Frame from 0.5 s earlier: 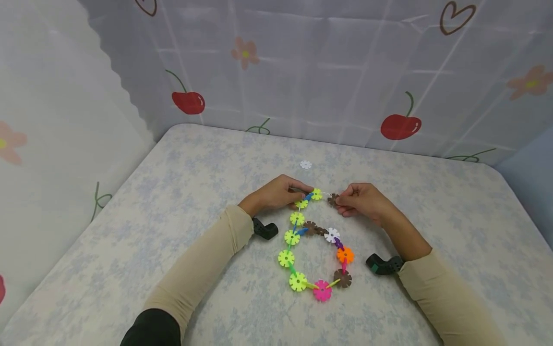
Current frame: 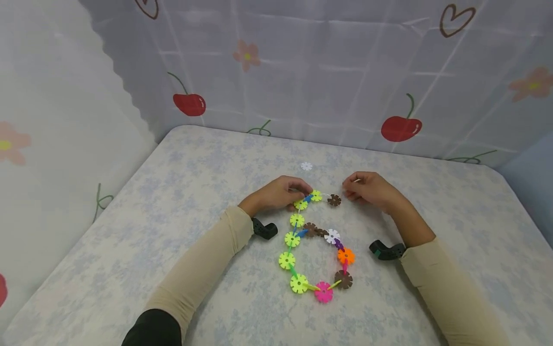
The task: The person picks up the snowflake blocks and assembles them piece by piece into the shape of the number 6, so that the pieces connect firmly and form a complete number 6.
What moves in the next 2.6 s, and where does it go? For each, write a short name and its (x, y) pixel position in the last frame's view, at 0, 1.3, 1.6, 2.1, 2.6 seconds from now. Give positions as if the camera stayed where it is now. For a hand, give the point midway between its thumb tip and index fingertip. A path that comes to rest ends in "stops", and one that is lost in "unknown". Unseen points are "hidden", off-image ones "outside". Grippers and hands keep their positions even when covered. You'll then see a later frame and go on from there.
white snowflake block: (307, 166) (345, 185) (351, 192) (349, 200) (345, 200)
right hand: (344, 186) (346, 186) (352, 194) (355, 202) (350, 205)

